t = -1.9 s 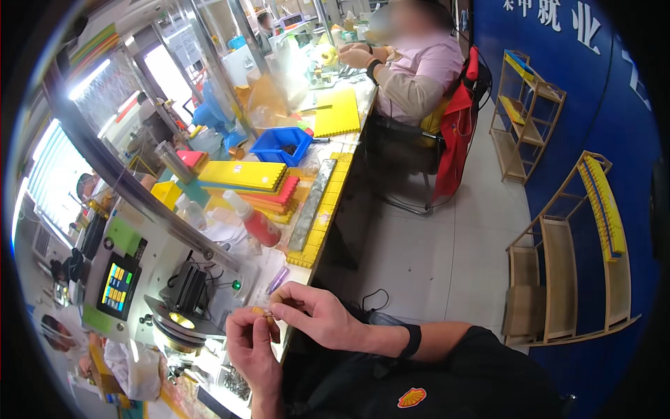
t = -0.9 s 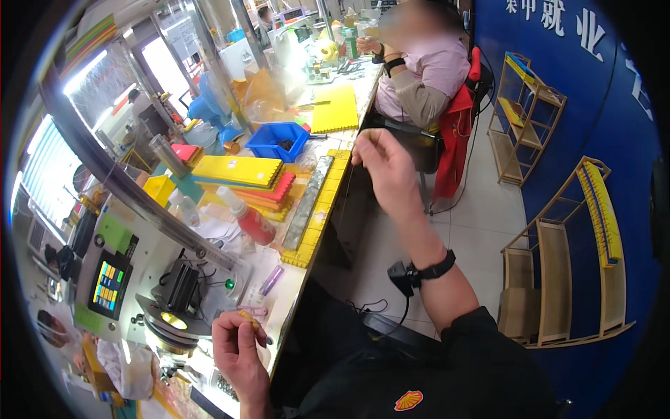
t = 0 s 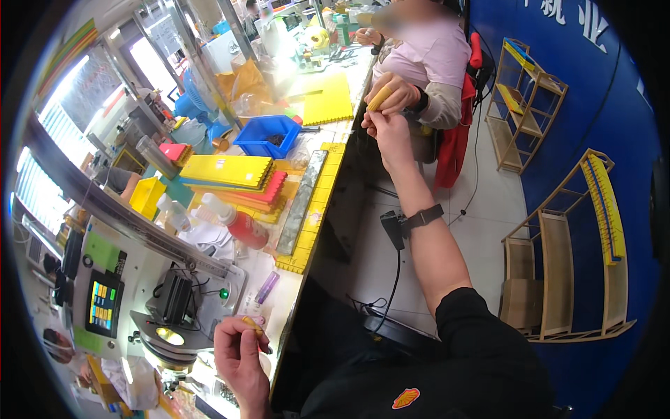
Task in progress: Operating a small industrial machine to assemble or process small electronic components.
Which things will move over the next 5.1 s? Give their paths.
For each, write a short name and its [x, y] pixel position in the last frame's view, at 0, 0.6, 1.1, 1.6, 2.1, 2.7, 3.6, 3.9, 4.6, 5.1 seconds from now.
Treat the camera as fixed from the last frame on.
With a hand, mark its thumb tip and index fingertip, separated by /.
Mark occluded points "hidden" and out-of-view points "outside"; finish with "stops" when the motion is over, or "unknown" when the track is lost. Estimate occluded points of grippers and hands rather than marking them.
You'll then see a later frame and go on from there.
left hand: [249, 329]/[250, 330] [268, 308]/[272, 309] [294, 303]/[293, 302] [300, 275]/[296, 252] [300, 282]/[300, 255] [308, 303]/[298, 277] outside/[209, 415] outside outside outside
right hand: [370, 108]/[365, 116] [362, 194]/[360, 184] [315, 308]/[314, 300] [342, 201]/[344, 197] [336, 202]/[338, 197] [373, 160]/[371, 155] unknown

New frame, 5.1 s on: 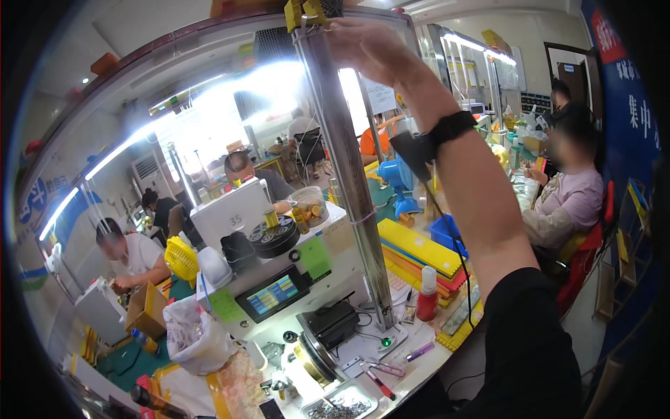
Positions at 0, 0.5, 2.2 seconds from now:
right hand: [334, 21]/[311, 29] [326, 35]/[307, 50] unknown

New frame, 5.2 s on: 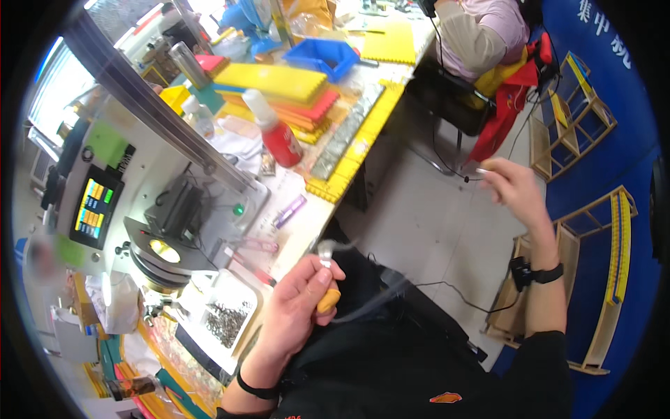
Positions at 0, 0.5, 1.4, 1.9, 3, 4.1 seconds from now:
bundle of clear thin fibres: [361, 283] [317, 249] [335, 238] stops
left hand: [324, 269]/[336, 277] [297, 259]/[323, 262] [318, 255]/[337, 263] [318, 254]/[334, 264] [320, 250]/[336, 260] [319, 249]/[331, 261]
right hand: [490, 177]/[483, 174] [334, 139]/[337, 140] [341, 248]/[336, 254] [338, 248]/[332, 251] [344, 244]/[339, 249] [339, 256]/[335, 253]

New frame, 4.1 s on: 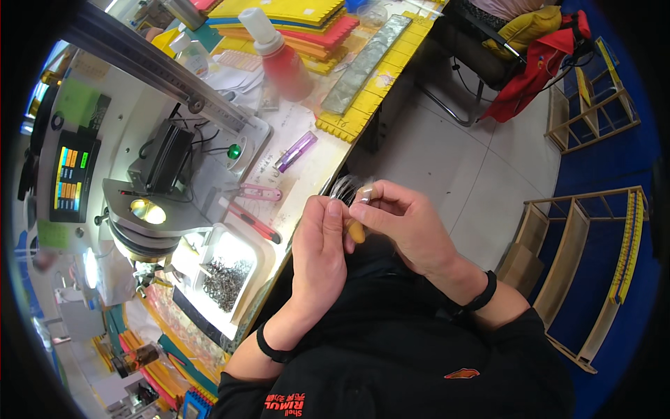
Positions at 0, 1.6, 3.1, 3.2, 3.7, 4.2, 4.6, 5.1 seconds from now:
bundle of clear thin fibres: [348, 189] [367, 191] [354, 180] [367, 197] [348, 189] [407, 151] [466, 141] [499, 152]
left hand: [334, 201]/[348, 216] [329, 200]/[351, 214] [322, 201]/[345, 211] [311, 200]/[333, 209] [279, 197]/[300, 212] [171, 237]/[179, 241] [149, 251]/[155, 262] [139, 255]/[143, 262]
right hand: [359, 212]/[353, 207] [402, 193]/[391, 210] [375, 193]/[363, 193] [388, 184]/[376, 187] [430, 170]/[422, 190] [590, 113]/[590, 127] [619, 134]/[618, 144] [621, 139]/[620, 146]

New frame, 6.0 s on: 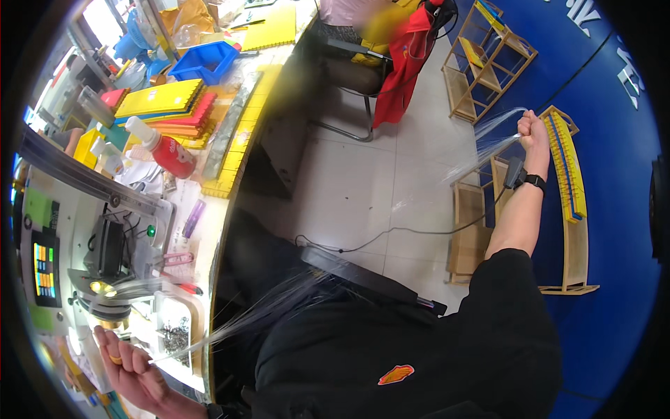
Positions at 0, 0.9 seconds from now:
bundle of clear thin fibres: [262, 309] [202, 243]
left hand: [103, 345]/[97, 322] [141, 256]/[175, 264]
right hand: [529, 107]/[527, 112] [402, 21]/[421, 35]

